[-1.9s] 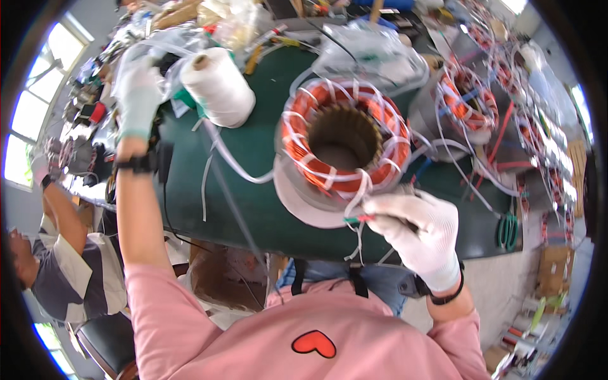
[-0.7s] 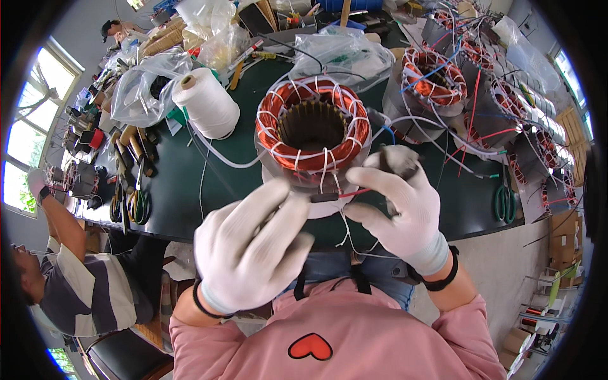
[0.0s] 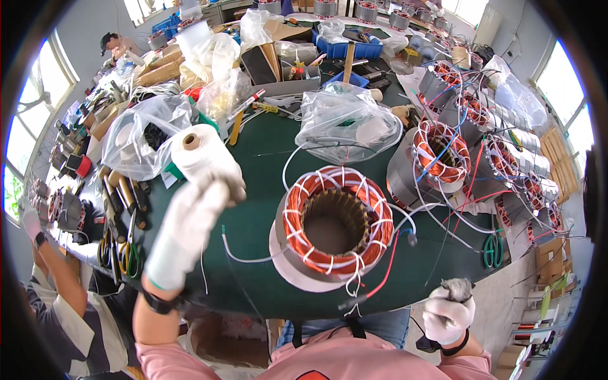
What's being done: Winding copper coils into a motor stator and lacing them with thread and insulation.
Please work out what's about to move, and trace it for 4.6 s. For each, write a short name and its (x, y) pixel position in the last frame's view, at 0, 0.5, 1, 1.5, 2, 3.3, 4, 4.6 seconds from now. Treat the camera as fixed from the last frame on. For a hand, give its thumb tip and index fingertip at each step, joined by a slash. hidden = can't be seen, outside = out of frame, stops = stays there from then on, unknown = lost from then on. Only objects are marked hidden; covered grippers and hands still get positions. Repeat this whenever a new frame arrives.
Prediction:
left hand: (233, 186)/(243, 197) (326, 133)/(319, 128) (321, 105)/(317, 105) (316, 118)/(310, 128) (211, 74)/(244, 99) (319, 354)/(320, 332) (320, 340)/(342, 325) (278, 341)/(303, 355)
right hand: (424, 307)/(422, 309) (430, 299)/(426, 300) (412, 311)/(412, 314) (424, 325)/(427, 327) (395, 329)/(397, 332) (349, 336)/(330, 319) (347, 352)/(348, 336) (344, 368)/(338, 343)

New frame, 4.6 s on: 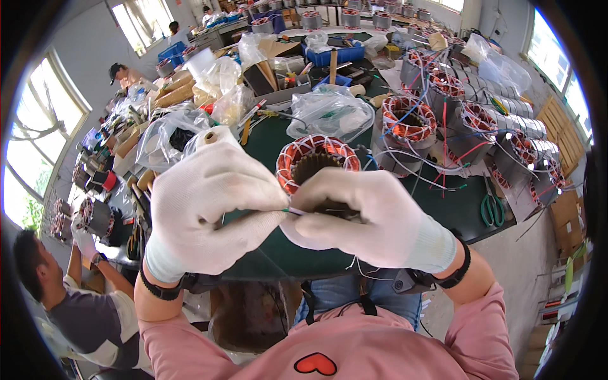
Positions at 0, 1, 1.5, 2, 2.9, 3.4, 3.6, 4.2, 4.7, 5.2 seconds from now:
short black insulation sleeve: hidden hidden hidden (244, 175) (273, 186) (300, 196) (308, 203) (303, 214) (354, 212) (333, 252)
left hand: (262, 213)/(272, 205) (177, 145)/(177, 144) (182, 148)/(182, 146) (236, 175)/(235, 152) (258, 180)/(267, 167) (297, 201)/(295, 183) (258, 184)/(292, 151) (310, 230)/(327, 185) (362, 224)/(330, 213) (326, 263)/(325, 248)
right hand: (305, 228)/(305, 220) (354, 199)/(338, 185) (349, 194)/(339, 176) (331, 202)/(324, 196) (330, 217)/(320, 205) (329, 210)/(328, 189) (338, 215)/(332, 201) (332, 218)/(333, 199) (375, 207)/(368, 194) (359, 257)/(356, 253)

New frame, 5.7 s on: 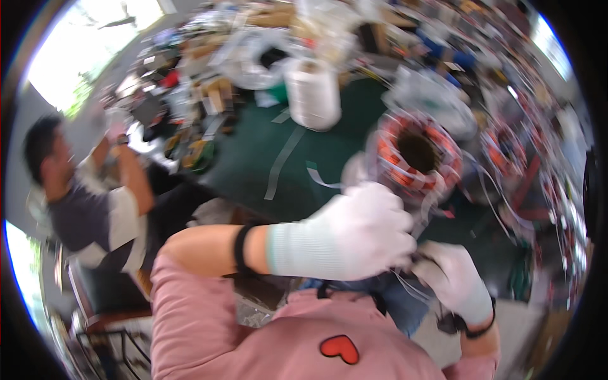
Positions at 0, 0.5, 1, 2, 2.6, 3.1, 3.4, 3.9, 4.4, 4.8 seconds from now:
short black insulation sleeve: (402, 252) (400, 260) (399, 265) (330, 79) (312, 167) hidden hidden hidden hidden (396, 260)
left hand: (398, 260)/(397, 248) (378, 266)/(392, 250) (381, 269)/(399, 256) (317, 81)/(317, 98) (313, 172)/(309, 163) (338, 250)/(346, 245) (339, 254)/(349, 249) (285, 87)/(293, 102) (418, 220)/(424, 208) (372, 259)/(389, 247)
right hand: (413, 269)/(414, 265) (404, 272)/(409, 265) (405, 278)/(407, 270) (332, 235)/(328, 219) (512, 173)/(494, 163) (402, 5)/(412, 12) (413, 33)/(422, 31) (461, 194)/(453, 173) (371, 243)/(375, 210) (401, 306)/(414, 265)

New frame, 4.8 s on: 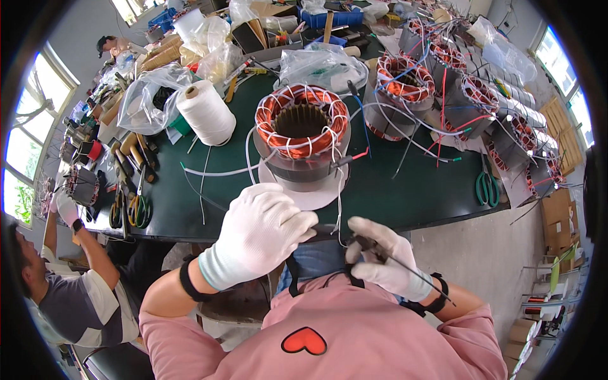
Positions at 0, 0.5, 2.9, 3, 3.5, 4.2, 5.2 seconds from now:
short black insulation sleeve: (325, 229) (342, 199) (314, 202) (313, 190) hidden hidden hidden
left hand: (302, 238)/(308, 222) (234, 162)/(232, 144) (302, 214)/(305, 202) (301, 200)/(300, 185) (299, 197)/(295, 179) (285, 200)/(286, 181) (310, 182)/(311, 170)
right hand: (352, 269)/(348, 226) (354, 197)/(345, 187) (408, 184)/(404, 167) (397, 153)/(394, 138) (347, 173)/(340, 162) (336, 174)/(334, 165) (342, 168)/(347, 158)

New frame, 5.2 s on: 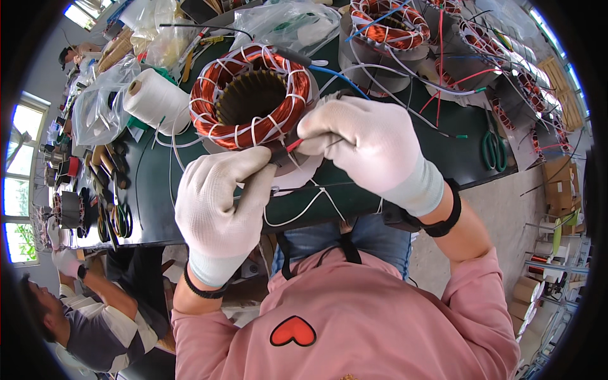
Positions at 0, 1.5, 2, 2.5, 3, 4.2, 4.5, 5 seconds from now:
copper-wound motor stator with lead wires: (254, 104) (265, 105) (284, 92) (277, 94) (255, 115) (258, 115) (264, 113) (271, 110)
white lacing cord: (309, 204) (309, 204) (309, 204) (309, 204) (309, 204) (285, 205) (294, 186) (294, 186)
left hand: (269, 175)/(265, 163) (228, 150)/(226, 144) (289, 130)/(286, 119) (280, 141)/(272, 126) (224, 205)/(213, 186) (257, 196)/(253, 197) (258, 171)/(264, 159) (256, 161)/(260, 154)
right hand: (309, 150)/(314, 136) (343, 117)/(315, 112) (324, 127)/(310, 113) (304, 133)/(285, 116) (304, 130)/(290, 118) (315, 133)/(300, 119) (318, 129)/(303, 113) (302, 140)/(284, 118)

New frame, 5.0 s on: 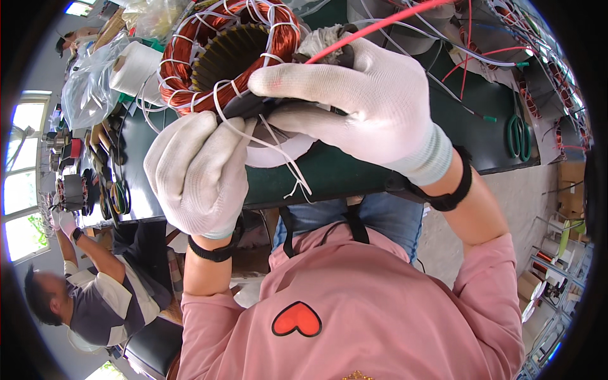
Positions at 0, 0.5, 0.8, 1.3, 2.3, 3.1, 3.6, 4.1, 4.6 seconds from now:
copper-wound motor stator with lead wires: (235, 66) (238, 64) (240, 61) (240, 64) (250, 66) (248, 68) (252, 67) (249, 66) (245, 70)
white lacing cord: (287, 161) (287, 161) (287, 161) (287, 161) (367, 208) (398, 224) (403, 224) (402, 225) (383, 219)
left hand: (241, 130)/(240, 123) (233, 139)/(201, 121) (246, 147)/(220, 125) (250, 115)/(235, 120) (240, 107)/(227, 111) (206, 108)/(199, 108) (214, 109)/(207, 110) (213, 111)/(204, 113) (210, 112)/(201, 116)
right hand: (295, 104)/(265, 77) (293, 102)/(266, 80) (295, 101)/(269, 79) (340, 168)/(339, 123) (456, 242)/(453, 224) (485, 169)/(481, 159) (447, 78)/(437, 79) (475, 128)/(459, 132) (495, 196)/(500, 186)

